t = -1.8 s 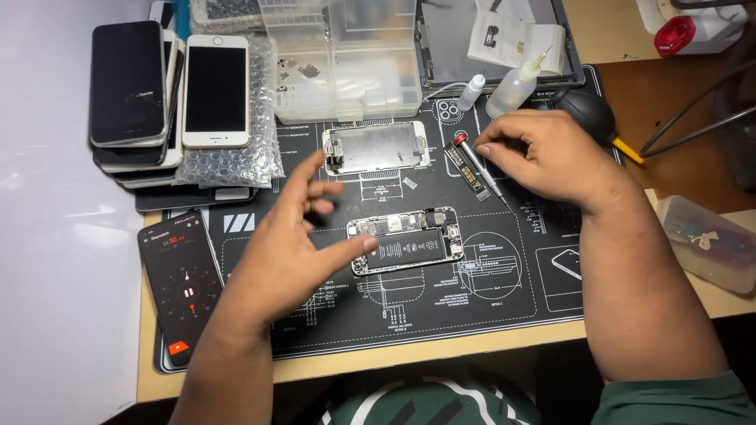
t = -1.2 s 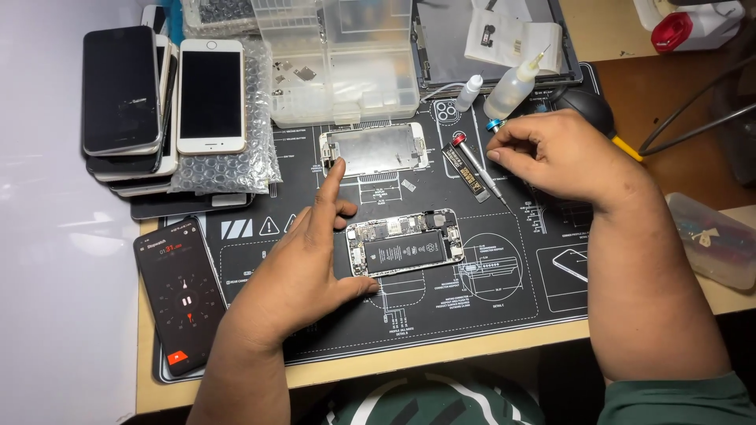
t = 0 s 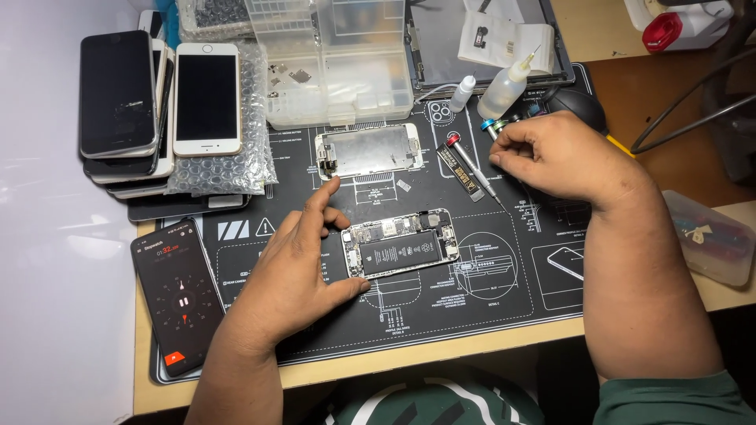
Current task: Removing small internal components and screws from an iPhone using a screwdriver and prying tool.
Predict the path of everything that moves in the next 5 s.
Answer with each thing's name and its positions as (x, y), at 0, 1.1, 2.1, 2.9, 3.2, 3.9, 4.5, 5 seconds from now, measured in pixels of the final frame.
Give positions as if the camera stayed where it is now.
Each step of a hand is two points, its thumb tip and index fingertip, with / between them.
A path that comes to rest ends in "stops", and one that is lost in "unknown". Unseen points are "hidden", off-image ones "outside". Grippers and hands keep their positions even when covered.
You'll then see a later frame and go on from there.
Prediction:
green-capped screwdriver: (501, 126) (513, 157) (411, 182) (406, 198) (365, 233) (355, 236) (368, 232) (473, 143)
left hand: (368, 288)/(336, 181) (366, 281)/(339, 179) (372, 279)/(346, 178) (370, 281)/(346, 182) (370, 281)/(346, 182) stops
right hand: (497, 160)/(500, 166) (514, 150)/(522, 155) (420, 200)/(432, 134) (417, 207)/(416, 159) (387, 245)/(376, 206) (383, 239)/(374, 214) (396, 242)/(390, 203) (492, 166)/(478, 91)

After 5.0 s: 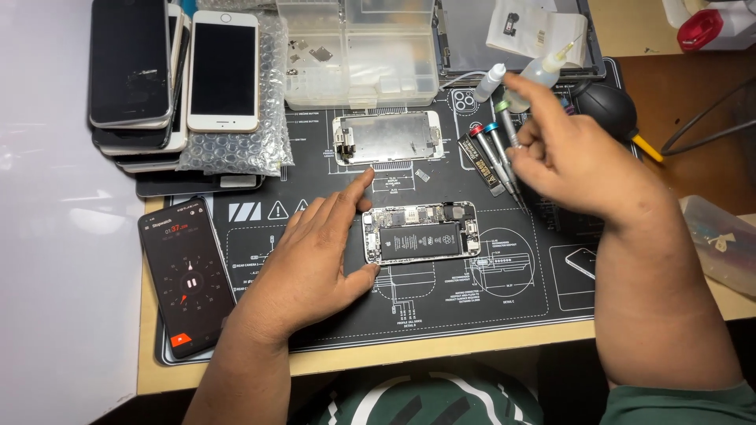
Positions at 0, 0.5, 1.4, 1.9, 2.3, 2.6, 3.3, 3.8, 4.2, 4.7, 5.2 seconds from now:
red-capped screwdriver: (495, 163) (493, 148) (522, 166) (518, 144) (470, 189) (388, 238) (384, 243) hidden hidden hidden hidden
green-capped screwdriver: (512, 132) (493, 154) (509, 172) stops
blue-capped screwdriver: (504, 159) hidden hidden (527, 125) (532, 142) (538, 161) stops
right hand: (518, 159)/(509, 79) (493, 182)/(484, 130) (508, 143)/(533, 169) (525, 146)/(531, 157) (457, 198)/(501, 155) (402, 246)/(386, 208) (401, 250)/(378, 217) (395, 263)/(363, 250) (393, 251)/(361, 243) (384, 266)/(366, 238) (397, 263)/(369, 231)

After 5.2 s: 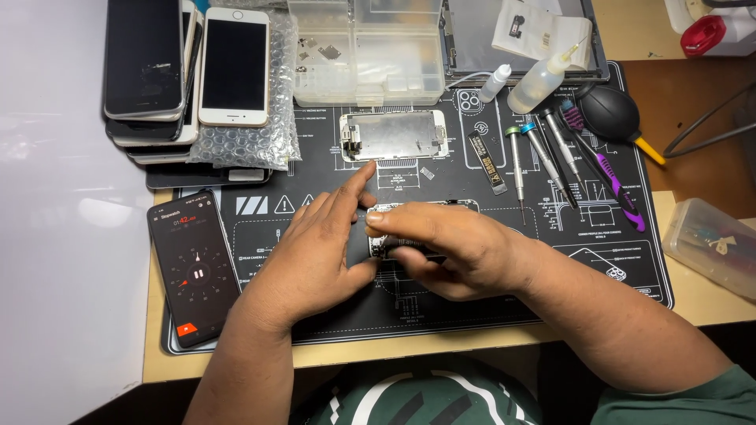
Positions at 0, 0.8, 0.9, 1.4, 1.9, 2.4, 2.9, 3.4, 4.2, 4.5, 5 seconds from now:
red-capped screwdriver: hidden (453, 135) (453, 119) (416, 120) (427, 115) (392, 217) (385, 228) (385, 240) (386, 237) (386, 235) (404, 201)
left hand: (366, 267)/(374, 165) (379, 267)/(372, 165) (377, 267)/(372, 165) (375, 267)/(372, 166) (377, 267)/(372, 165) (373, 267)/(373, 165) (365, 270)/(373, 165) (387, 268)/(372, 165) (385, 265)/(373, 165) (375, 263)/(373, 166) (382, 267)/(372, 166)
right hand: (403, 257)/(376, 224) (445, 169)/(425, 158) (433, 154)/(422, 136) (402, 165)/(390, 124) (409, 162)/(400, 113) (400, 240)/(404, 176) (393, 246)/(384, 205) (375, 273)/(368, 249) (387, 264)/(373, 238) (386, 258)/(373, 242) (386, 260)/(374, 228)

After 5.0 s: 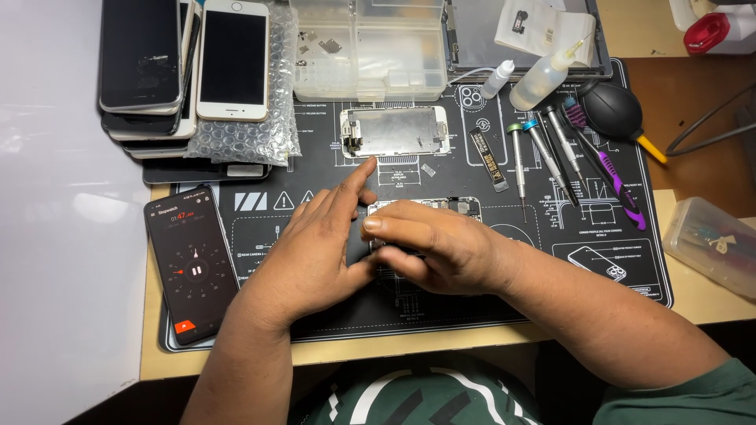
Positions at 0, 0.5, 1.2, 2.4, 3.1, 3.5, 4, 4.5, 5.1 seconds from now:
red-capped screwdriver: (405, 198) (423, 164) (417, 117) (390, 234) hidden hidden hidden (385, 242) (454, 132)
left hand: (382, 264)/(372, 162) (373, 266)/(373, 161) (370, 266)/(372, 162) (364, 268)/(372, 161) (382, 263)/(371, 159) (369, 265)/(372, 159) (373, 266)/(370, 160) (363, 267)/(371, 160) (371, 264)/(372, 159)
right hand: (387, 257)/(375, 226) (420, 185)/(412, 162) (411, 172)/(394, 120) (394, 250)/(392, 211) (399, 257)/(375, 244) (400, 254)/(378, 230) (392, 266)/(377, 232) (396, 254)/(385, 223) (445, 167)/(426, 153)

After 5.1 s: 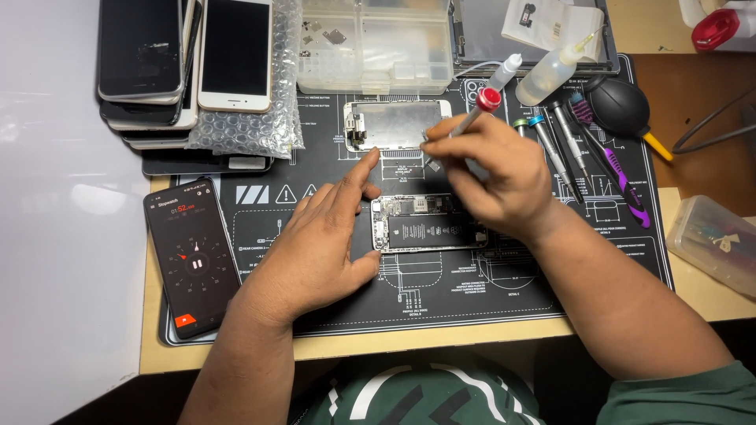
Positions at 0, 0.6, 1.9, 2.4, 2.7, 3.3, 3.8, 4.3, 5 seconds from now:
red-capped screwdriver: (461, 126) (426, 109) (388, 258) (385, 252) (386, 242) (415, 158) (445, 149) (407, 254) (401, 247)
right hand: (451, 162)/(431, 147) (409, 163)/(400, 116) (391, 256)/(400, 248) (390, 254)/(392, 244) (390, 247)/(390, 239) (403, 165)/(406, 165) (411, 155)/(411, 165) (411, 254)/(400, 242) (406, 249)/(383, 227)

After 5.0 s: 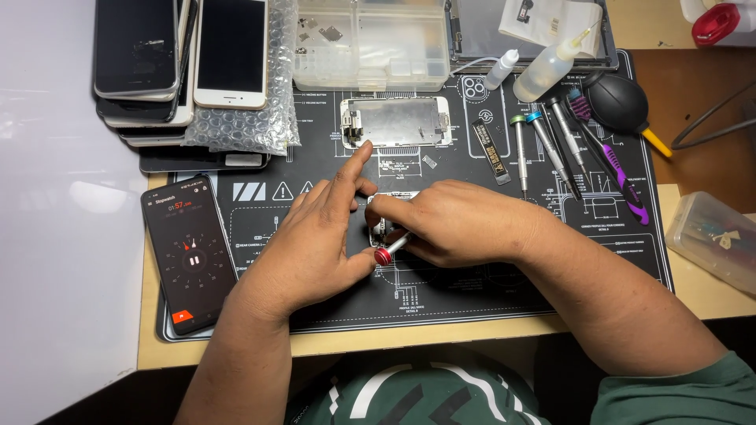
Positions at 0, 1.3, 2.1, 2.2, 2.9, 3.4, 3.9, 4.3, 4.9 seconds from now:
red-capped screwdriver: (398, 244) (393, 243) (409, 243) (412, 244) (423, 225) (406, 203) (396, 196) (391, 201) (415, 152)
right hand: (403, 246)/(380, 224) (410, 245)/(400, 236) (425, 243)/(380, 240) (426, 244)/(380, 241) (422, 226)/(390, 207) (398, 208)/(397, 213) (384, 203)/(402, 205) (386, 205)/(391, 201) (415, 164)/(400, 174)

